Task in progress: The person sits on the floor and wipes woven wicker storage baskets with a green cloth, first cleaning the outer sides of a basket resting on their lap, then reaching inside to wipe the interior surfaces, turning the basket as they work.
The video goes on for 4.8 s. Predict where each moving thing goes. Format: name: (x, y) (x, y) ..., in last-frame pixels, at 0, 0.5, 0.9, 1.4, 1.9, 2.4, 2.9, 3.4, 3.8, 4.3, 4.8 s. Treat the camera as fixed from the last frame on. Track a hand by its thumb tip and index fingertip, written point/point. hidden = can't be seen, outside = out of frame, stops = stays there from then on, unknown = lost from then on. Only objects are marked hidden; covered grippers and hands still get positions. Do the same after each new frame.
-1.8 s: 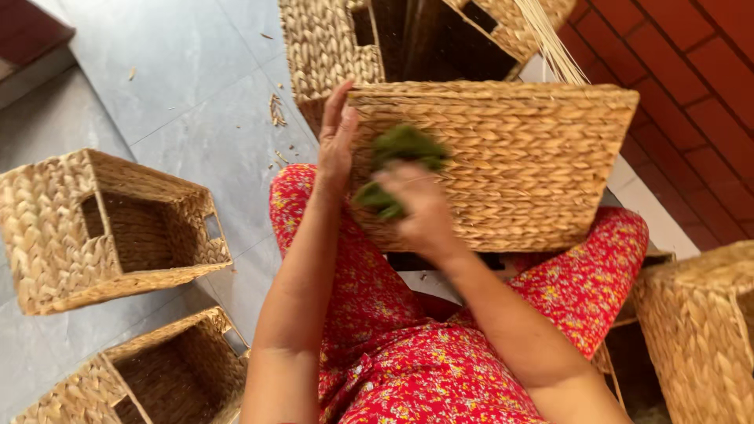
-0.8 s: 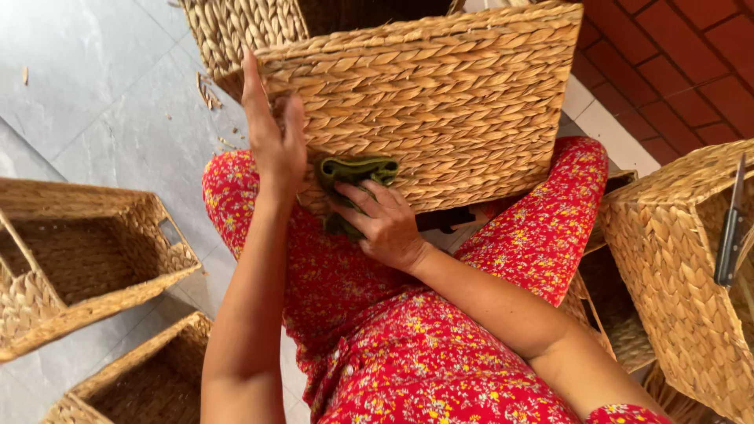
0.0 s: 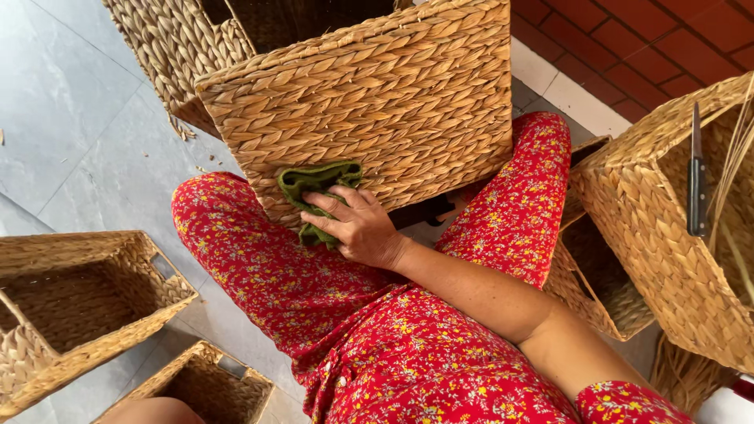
green cloth: (316, 194) (403, 154) (399, 158) (408, 138) (341, 95) (464, 50) (257, 102) (497, 57) (336, 118) (470, 104) (308, 205)
left hand: (353, 237)/(389, 208) (193, 105)/(150, 75) (229, 112)/(211, 86) (217, 107)/(201, 82) (208, 109)/(196, 78) (208, 106)/(203, 73) (196, 110)/(196, 80) (222, 107)/(204, 75) (213, 108)/(195, 73) (216, 109)/(201, 79) (213, 109)/(199, 79)
right hand: (337, 232)/(303, 212) (431, 193)/(400, 163) (388, 202)/(376, 173) (408, 174)/(410, 142) (321, 162)/(297, 113) (473, 82)/(471, 29) (267, 168)/(230, 130) (498, 80)/(492, 29) (330, 174)/(308, 137) (479, 149)/(455, 113) (327, 246)/(289, 222)

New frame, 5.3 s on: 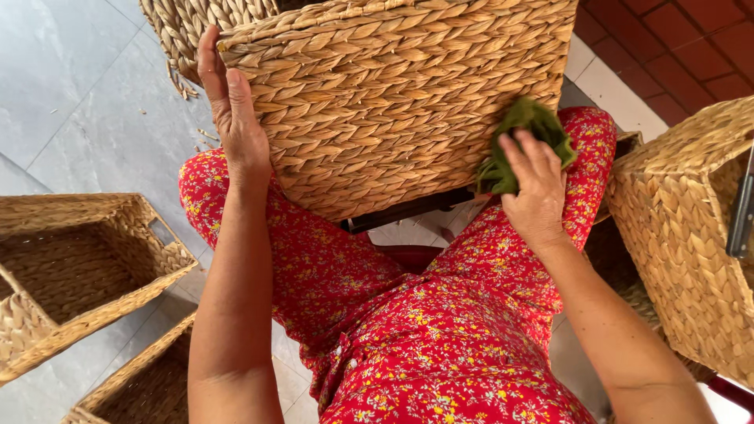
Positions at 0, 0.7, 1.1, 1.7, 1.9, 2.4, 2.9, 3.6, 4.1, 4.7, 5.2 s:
large woven wicker basket: (398, 100) (406, 94) (401, 91) (399, 92) (402, 89) (423, 85) (423, 85) (410, 91) (403, 98) (455, 165) (440, 114)
green cloth: (524, 141) (420, 152) (471, 118) (547, 56) (510, 45) (401, 18) (417, 39) (565, 67) (564, 78) (614, 14) (665, 64)
left hand: (234, 75)/(215, 40) (232, 72)/(211, 37) (232, 73)/(214, 36) (234, 70)/(212, 26) (234, 67)/(211, 28) (241, 56)/(226, 18) (241, 55)/(227, 17) (205, 38)/(210, 23) (251, 29)/(277, 21) (253, 137)/(237, 112) (213, 193)/(118, 120)
right hand: (502, 181)/(494, 141) (433, 188)/(410, 161) (448, 147)/(451, 112) (539, 84)/(543, 41) (477, 81)/(487, 26) (414, 61)/(382, 18) (404, 85)/(387, 31) (569, 64)/(589, 32) (576, 62)/(565, 55) (631, 77)/(619, 55) (659, 81)/(666, 58)

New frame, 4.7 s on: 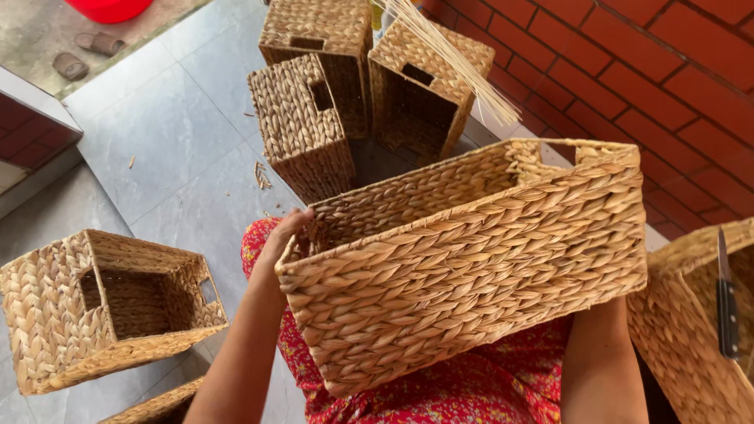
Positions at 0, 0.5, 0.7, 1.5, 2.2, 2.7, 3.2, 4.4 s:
large woven wicker basket: (465, 259) (447, 212) (449, 219) (486, 234) (483, 223) (487, 218) stops
green cloth: (589, 160) (636, 197) (628, 224) (372, 261) (433, 243) (492, 239) (388, 254) (443, 251)
left hand: (309, 219)/(301, 201) (279, 242)/(243, 187) (284, 261)/(247, 218) (320, 271)/(304, 229) (324, 266)/(310, 223) (325, 276)/(313, 231) stops
right hand: (611, 204)/(600, 189) (634, 209)/(636, 193) (623, 224)/(623, 210) (382, 288)/(371, 263) (427, 262)/(438, 247) (501, 246)/(507, 229) (380, 270)/(387, 257) (455, 269)/(466, 248)

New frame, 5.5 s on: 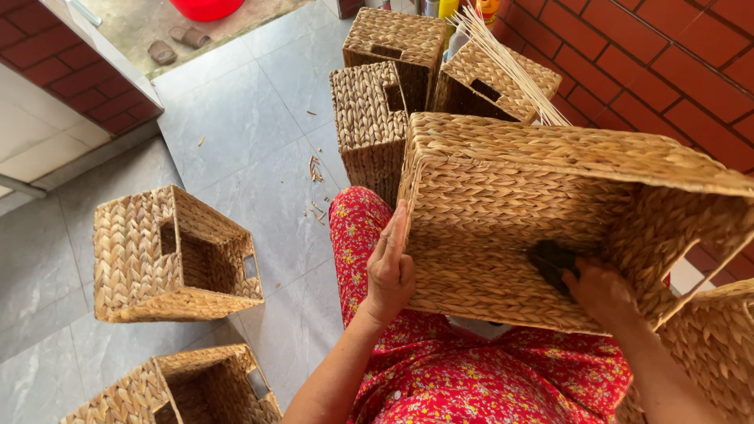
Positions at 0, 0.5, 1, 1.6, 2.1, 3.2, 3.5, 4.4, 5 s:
green cloth: (554, 264) (435, 247) (546, 263) (448, 267) (509, 257) (454, 254) (446, 255) (437, 250) (509, 255)
right hand: (558, 269)/(571, 260) (416, 267)/(416, 246) (557, 274)/(566, 263) (461, 286)/(468, 271) (507, 270)/(519, 256) (449, 270)/(456, 258) (453, 274)/(457, 252) (439, 271)/(438, 248) (499, 273)/(504, 259)

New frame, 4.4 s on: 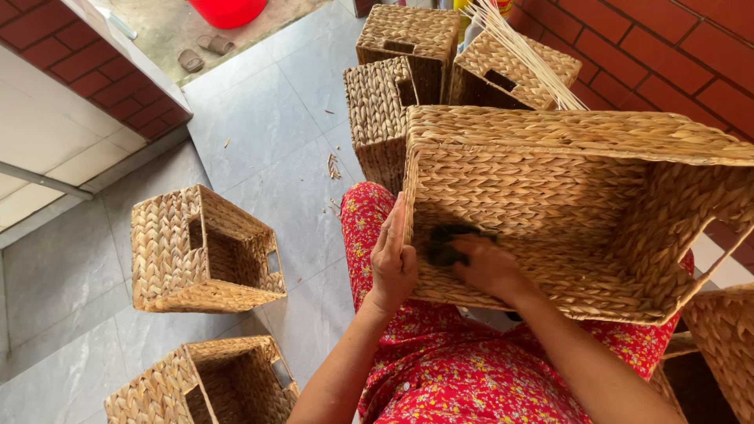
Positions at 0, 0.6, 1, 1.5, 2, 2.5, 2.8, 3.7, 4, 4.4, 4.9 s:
large woven wicker basket: (568, 210) (572, 211) (568, 210) (577, 212) (571, 211) (573, 214) (571, 211) (569, 211) (568, 212) (551, 211) (549, 207)
green cloth: (451, 244) (527, 249) (451, 259) (543, 253) (476, 265) (505, 262) (440, 251) (440, 237) (519, 248) (543, 228) (454, 178)
right hand: (453, 265)/(452, 242) (517, 267)/(522, 252) (469, 285)/(461, 255) (548, 277)/(541, 266) (480, 284)/(484, 264) (507, 281)/(509, 270) (433, 275)/(432, 258) (424, 257)/(422, 237) (529, 260)/(526, 244) (546, 212)/(558, 211) (486, 190)/(474, 178)

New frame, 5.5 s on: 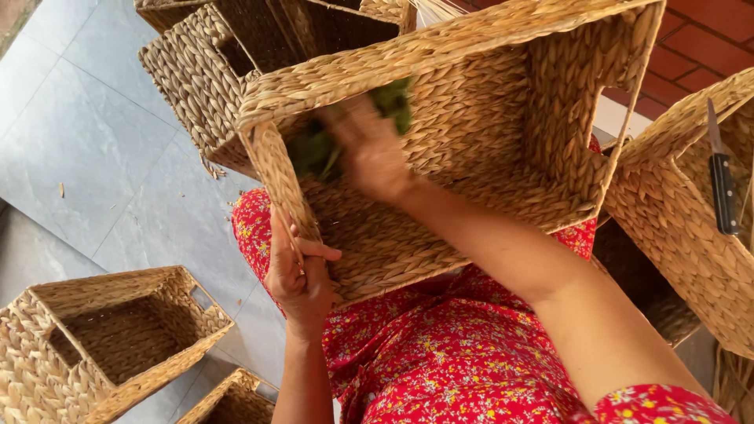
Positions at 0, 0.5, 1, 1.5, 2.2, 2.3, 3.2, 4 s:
large woven wicker basket: (445, 141) (445, 145) (430, 147) (441, 149) (432, 151) (433, 146) stops
green cloth: (348, 130) (480, 102) (319, 150) (493, 137) (345, 199) (374, 194) (341, 120) (336, 128)
left hand: (311, 249)/(276, 209) (312, 250)/(277, 207) (297, 249)/(262, 213) (309, 246)/(269, 205) (298, 247)/(261, 208) stops
right hand: (349, 152)/(326, 109) (496, 105)/(488, 50) (329, 201)/(297, 182) (504, 157)/(490, 138) (369, 230)/(348, 211) (395, 214)/(386, 191) (339, 155)/(325, 116) (299, 171)/(271, 128)

